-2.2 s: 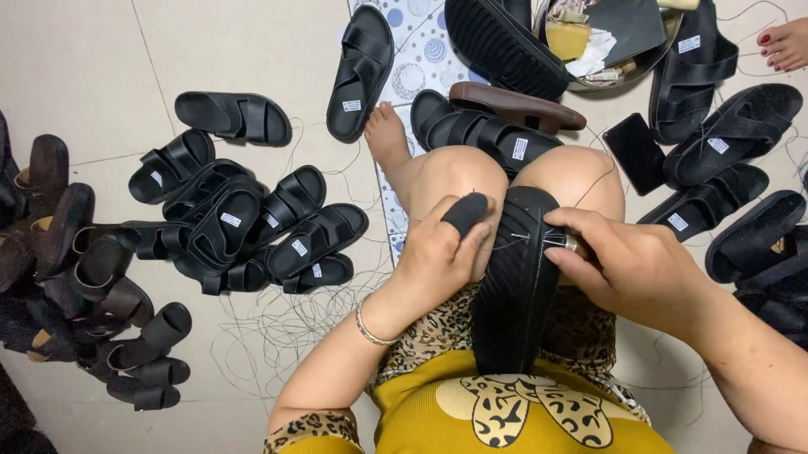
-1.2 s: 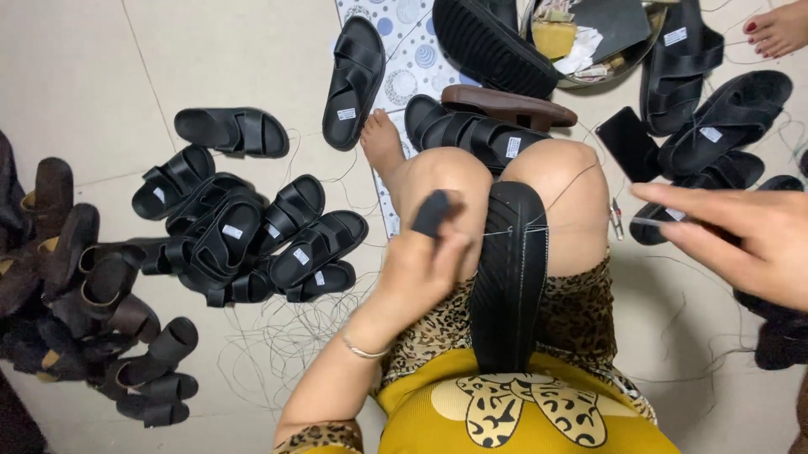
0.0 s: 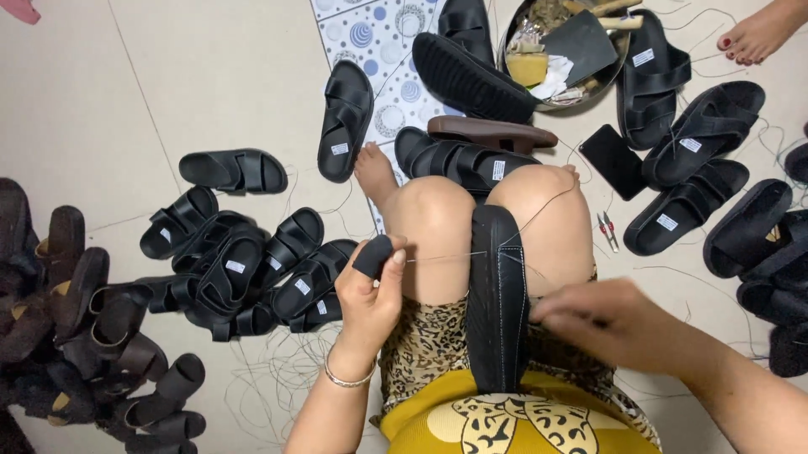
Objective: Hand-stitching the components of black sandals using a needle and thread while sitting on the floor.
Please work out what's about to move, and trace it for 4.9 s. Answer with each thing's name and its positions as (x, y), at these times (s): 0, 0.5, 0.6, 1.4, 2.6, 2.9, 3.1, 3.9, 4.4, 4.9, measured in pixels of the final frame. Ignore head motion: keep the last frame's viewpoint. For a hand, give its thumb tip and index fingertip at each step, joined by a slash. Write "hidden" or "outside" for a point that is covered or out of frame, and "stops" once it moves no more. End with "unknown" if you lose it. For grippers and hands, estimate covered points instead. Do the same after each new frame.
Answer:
stitching awl with wooden handle: (574, 315) (586, 271) (554, 270) (564, 272) (583, 257) (586, 254) (569, 286) (573, 250) hidden hidden
sewing thread: (442, 256) (437, 252) (440, 256) (546, 210) (436, 253) (532, 235) (525, 264) (524, 242) (524, 220) (513, 232)
left hand: (397, 253)/(404, 246) (378, 248)/(379, 237) (388, 251)/(385, 239) (472, 281)/(470, 255) (332, 243)/(329, 231) (465, 264)/(476, 235) (484, 300)/(486, 278) (472, 313)/(441, 333) (385, 266)/(395, 263) (419, 258)/(427, 271)
right hand: (553, 323)/(535, 321) (536, 298)/(540, 252) (522, 281)/(529, 265) (546, 259)/(531, 232) unknown

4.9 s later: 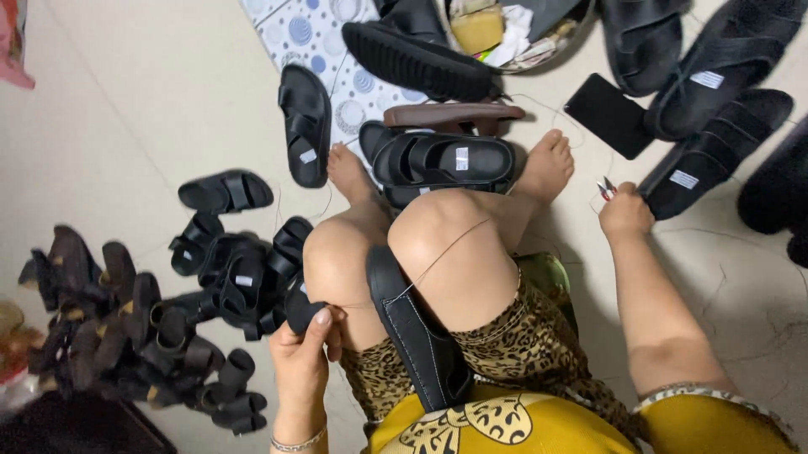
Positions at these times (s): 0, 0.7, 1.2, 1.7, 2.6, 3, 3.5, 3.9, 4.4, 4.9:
black sandal with white stitching: (417, 330) (417, 330) (417, 330) (417, 330) (417, 330) (418, 348) (412, 355) (412, 355) (412, 355) (402, 348)
stitching awl with wooden handle: hidden (631, 223) (514, 323) (507, 311) (493, 291) (494, 289) hidden hidden hidden (569, 331)
red-handled thread snips: (609, 192) (632, 165) (478, 307) (424, 296) (450, 267) (458, 266) (465, 272) (471, 278) (427, 280) (558, 281)
sewing thread: (436, 261) (443, 247) (428, 251) (444, 222) (454, 242) (453, 242) (470, 238) (378, 282) (372, 305) (485, 250)
left hand: (325, 312)/(343, 319) (357, 308)/(343, 309) (336, 330)/(348, 329) (351, 342)/(361, 334) (385, 324)/(377, 328) (386, 320)/(378, 329) (359, 313)/(366, 300) (313, 345)/(322, 327) (302, 383)/(311, 364) (378, 392)/(372, 356)
right hand: (617, 205)/(623, 195) (640, 175)/(631, 160) (473, 319)/(453, 285) (420, 305)/(426, 282) (450, 275)/(455, 254) (449, 284)/(464, 245) (531, 243)/(514, 222) (475, 293)/(482, 250) (426, 280)/(449, 254) (572, 271)/(558, 259)

